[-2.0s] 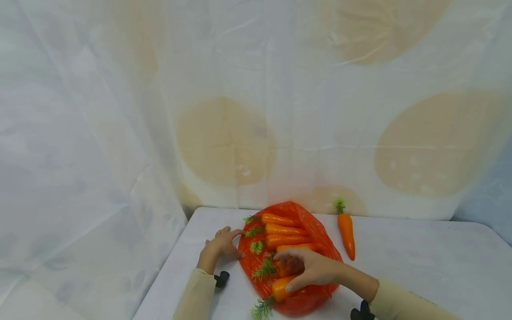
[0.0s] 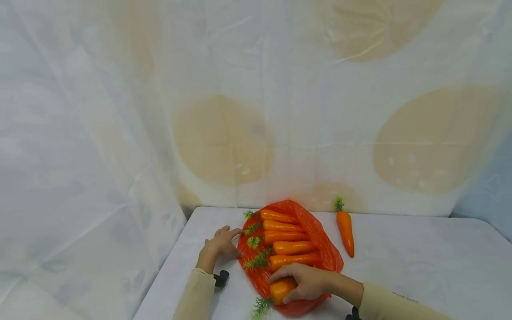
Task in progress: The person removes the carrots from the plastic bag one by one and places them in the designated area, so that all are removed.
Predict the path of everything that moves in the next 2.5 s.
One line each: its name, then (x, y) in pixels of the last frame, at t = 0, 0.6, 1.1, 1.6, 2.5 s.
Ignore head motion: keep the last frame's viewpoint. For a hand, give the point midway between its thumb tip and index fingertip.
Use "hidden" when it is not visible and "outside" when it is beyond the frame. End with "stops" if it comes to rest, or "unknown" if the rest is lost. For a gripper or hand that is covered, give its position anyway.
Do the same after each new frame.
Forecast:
thick orange carrot with green top: (290, 287) (289, 289) (286, 286) (283, 281) (282, 262)
right hand: (277, 291) (278, 294) (272, 289) (270, 280) (272, 259)

